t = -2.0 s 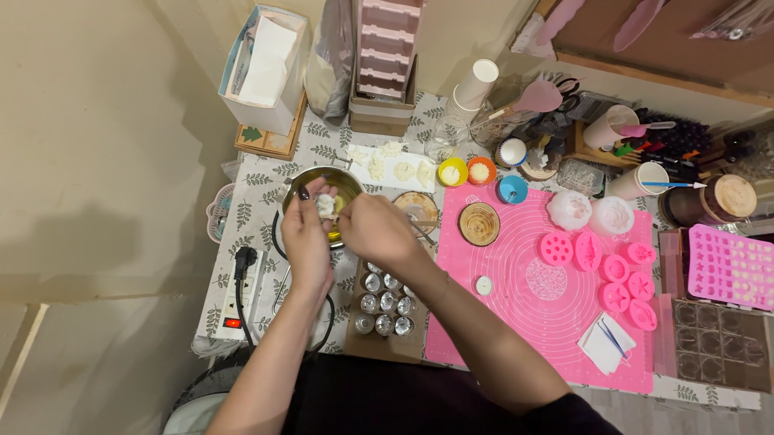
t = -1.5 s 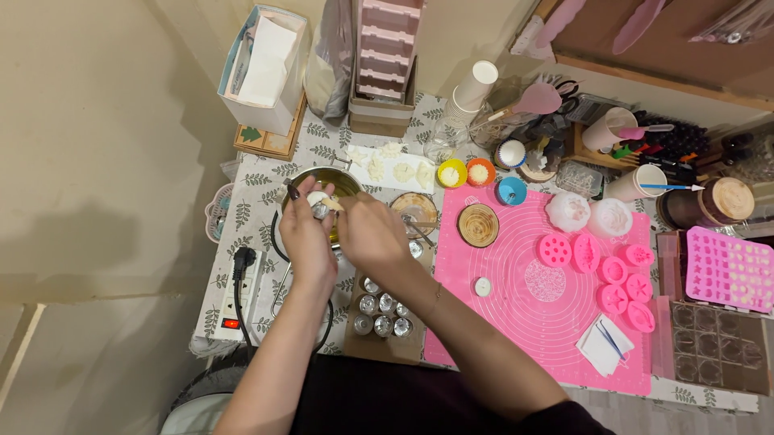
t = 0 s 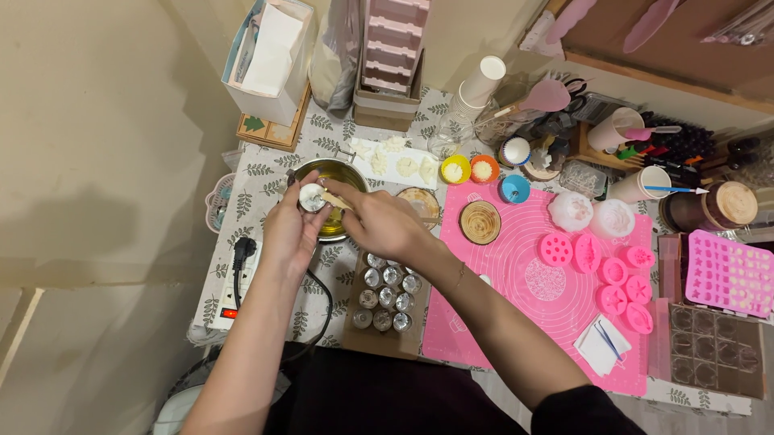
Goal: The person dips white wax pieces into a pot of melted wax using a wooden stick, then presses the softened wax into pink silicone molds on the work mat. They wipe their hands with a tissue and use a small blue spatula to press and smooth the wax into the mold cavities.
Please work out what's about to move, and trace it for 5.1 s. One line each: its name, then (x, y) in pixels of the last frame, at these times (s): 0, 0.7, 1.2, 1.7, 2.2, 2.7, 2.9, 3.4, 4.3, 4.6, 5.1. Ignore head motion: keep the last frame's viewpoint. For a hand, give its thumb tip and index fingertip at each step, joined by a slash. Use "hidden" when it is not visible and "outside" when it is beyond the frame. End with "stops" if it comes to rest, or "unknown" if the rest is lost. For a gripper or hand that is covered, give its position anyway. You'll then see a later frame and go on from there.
wooden stick: (335, 201) hidden hidden (313, 224) (330, 192) (332, 198) (327, 197) (331, 191) (335, 196) (344, 194) (365, 192)
aluminium tealight cup: (312, 197) (323, 201) (300, 198) (264, 194) (274, 202) (315, 201) (313, 202) (311, 197) (300, 189) (272, 191) (331, 287)
left hand: (294, 184)/(315, 174) (308, 181)/(332, 178) (284, 181)/(304, 176) (238, 179)/(264, 169) (245, 187)/(274, 176) (292, 180)/(320, 171) (293, 181)/(321, 172) (292, 179)/(319, 173) (289, 171)/(309, 162) (245, 175)/(272, 161) (321, 273)/(340, 259)
right hand: (348, 216)/(330, 179) (348, 216)/(321, 183) (351, 209)/(328, 180) (333, 235)/(313, 221) (347, 200)/(344, 183) (340, 206)/(339, 187) (338, 202)/(334, 182) (344, 200)/(343, 185) (355, 204)/(348, 200) (361, 207)/(356, 194) (382, 205)/(378, 193)

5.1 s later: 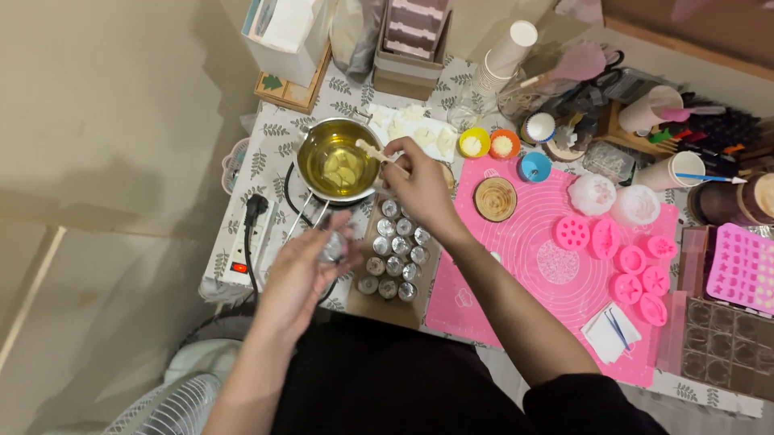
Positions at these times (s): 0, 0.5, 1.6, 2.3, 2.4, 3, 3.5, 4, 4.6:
wooden stick: (374, 152) (464, 223) (562, 282) (531, 260) (506, 254) (360, 196) (337, 173) (337, 172) (342, 168)
aluminium tealight cup: (333, 245) hidden (459, 238) stops
aluminium tealight cup: (496, 256) hidden (533, 273) (523, 267) (505, 269) (330, 199) (310, 169) (315, 162) (326, 159)
left hand: (322, 227)/(344, 218) (374, 274)/(370, 269) (504, 286)/(491, 255) (491, 267)/(477, 240) (471, 260)/(459, 234) (304, 188)/(323, 168) (296, 161)/(320, 149) (306, 156)/(327, 148) (314, 156)/(334, 149)
right hand: (390, 167)/(387, 155) (479, 241)/(474, 229) (572, 297)/(568, 290) (547, 278)/(539, 268) (527, 271)/(516, 260) (378, 207)/(374, 198) (350, 182)/(350, 183) (350, 178)/(348, 186) (353, 174)/(351, 168)

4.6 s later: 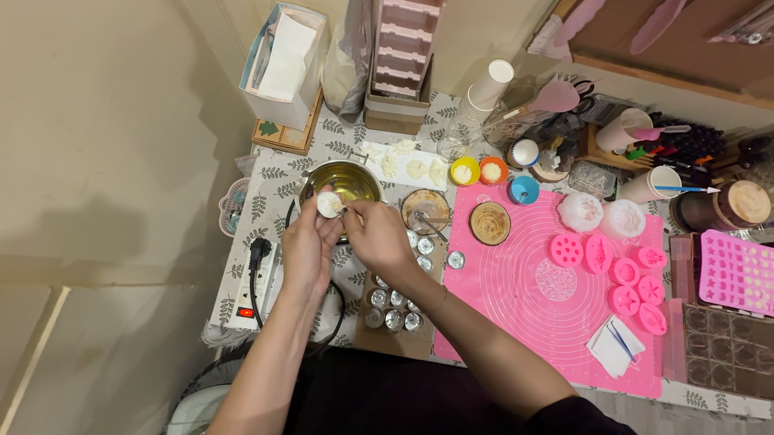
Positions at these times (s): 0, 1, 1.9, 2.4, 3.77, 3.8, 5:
wooden stick: (340, 208) (345, 205) (352, 198) (328, 195) hidden hidden (334, 186)
aluminium tealight cup: (329, 204) (329, 202) (338, 195) (316, 195) (313, 189) (312, 189) (284, 195)
left hand: (312, 198)/(329, 190) (308, 194)/(334, 194) (320, 183)/(345, 188) (296, 186)/(320, 193) (298, 172)/(316, 194) (296, 171)/(315, 194) (261, 184)/(284, 179)
right hand: (351, 213)/(348, 207) (359, 211)/(353, 212) (362, 200)/(356, 202) (341, 198)/(341, 196) (339, 194)/(319, 173) (340, 193)/(321, 172) (347, 192)/(332, 175)

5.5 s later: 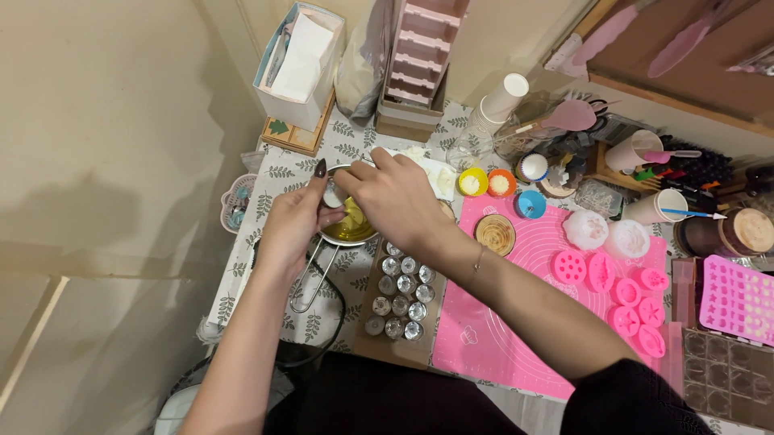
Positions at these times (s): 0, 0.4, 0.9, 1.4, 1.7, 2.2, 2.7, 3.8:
wooden stick: (351, 191) (350, 193) (348, 197) (348, 203) (342, 196) (348, 193) (345, 190) (333, 216)
aluminium tealight cup: (333, 195) (345, 193) (340, 196) (338, 196) (331, 190) (326, 188) (321, 190) (297, 194)
left hand: (320, 174)/(338, 199) (332, 178)/(347, 193) (330, 175)/(347, 202) (321, 170)/(343, 193) (310, 168)/(340, 190) (302, 170)/(331, 189) (298, 171)/(331, 192) (275, 167)/(314, 181)
right hand: (357, 196)/(348, 181) (358, 184)/(350, 174) (359, 190)/(359, 186) (364, 199)/(358, 197) (359, 200)/(331, 173) (359, 202)/(327, 177) (357, 196)/(335, 179) (344, 218)/(330, 211)

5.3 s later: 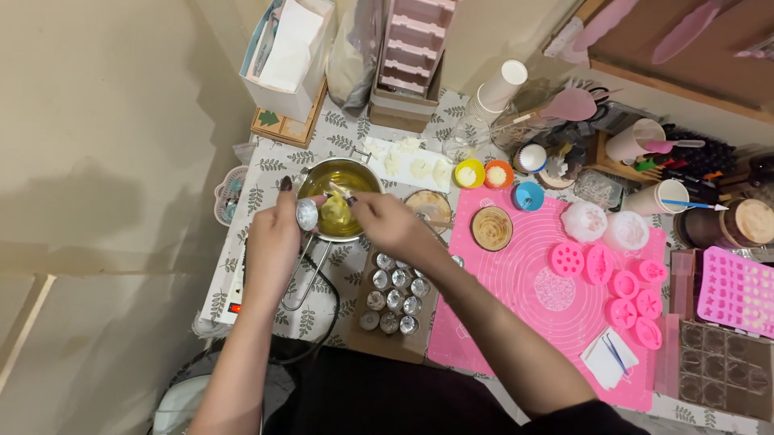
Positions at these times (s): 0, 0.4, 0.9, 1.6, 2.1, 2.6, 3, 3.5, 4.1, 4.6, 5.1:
wooden stick: (342, 193) (348, 198) (352, 195) (337, 213) (335, 203) (340, 201) (337, 204) (351, 199) (458, 221) (521, 280) (543, 294)
aluminium tealight cup: (306, 214) (306, 214) (307, 216) (317, 212) (316, 207) (319, 199) (300, 182) (287, 191) (393, 309) (453, 301) (462, 289)
left hand: (286, 190)/(323, 201) (286, 192)/(324, 207) (289, 193)/(327, 206) (303, 192)/(321, 210) (311, 187)/(322, 206) (310, 181)/(331, 190) (298, 178)/(303, 197) (266, 185)/(291, 168) (379, 300)/(393, 299) (449, 296)/(445, 292) (553, 330)/(544, 306)
right hand: (355, 208)/(357, 224) (358, 208)/(357, 195) (362, 208)/(358, 204) (352, 222)/(344, 199) (353, 204)/(361, 190) (356, 209)/(353, 175) (359, 210)/(353, 201) (368, 210)/(362, 184) (475, 240)/(463, 220) (540, 299)/(529, 278) (572, 292)/(548, 270)

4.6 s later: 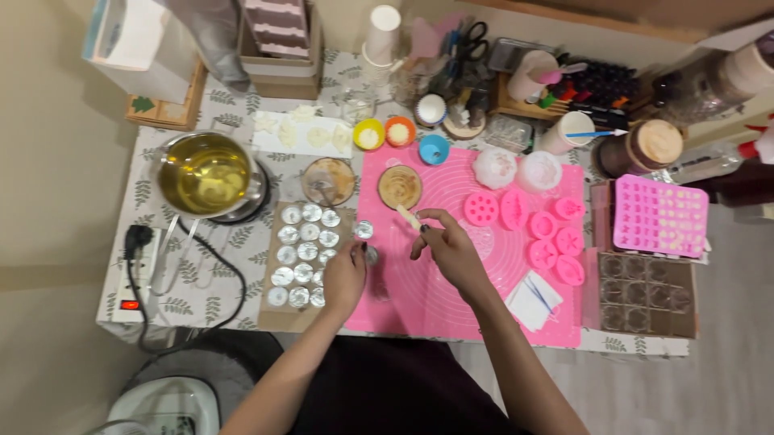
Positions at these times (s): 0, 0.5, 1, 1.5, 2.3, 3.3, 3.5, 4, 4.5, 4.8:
wooden stick: (410, 219) (423, 227) (293, 238) (180, 178) (181, 152) (184, 169) (208, 168) (204, 146) (177, 140) (183, 131)
blue tweezers: (538, 296) (538, 296) (538, 296) (538, 296) (538, 296) (538, 296) (538, 296) (540, 294) (531, 284) (490, 282)
left hand: (360, 249)/(359, 247) (433, 260)/(428, 239) (300, 250)/(300, 236) (165, 207)/(164, 197) (164, 172)/(165, 169) (172, 197)/(178, 184) (192, 190)/(193, 185) (185, 167)/(187, 165) (162, 161)/(165, 161) (175, 160)/(186, 166)
right hand: (429, 234)/(418, 215) (449, 219)/(431, 203) (351, 214)/(323, 203) (235, 148)/(201, 173) (220, 177)/(204, 156) (430, 203)/(452, 182) (526, 288)/(543, 289) (538, 304)/(549, 295) (532, 292)/(537, 287) (512, 290)/(522, 283)

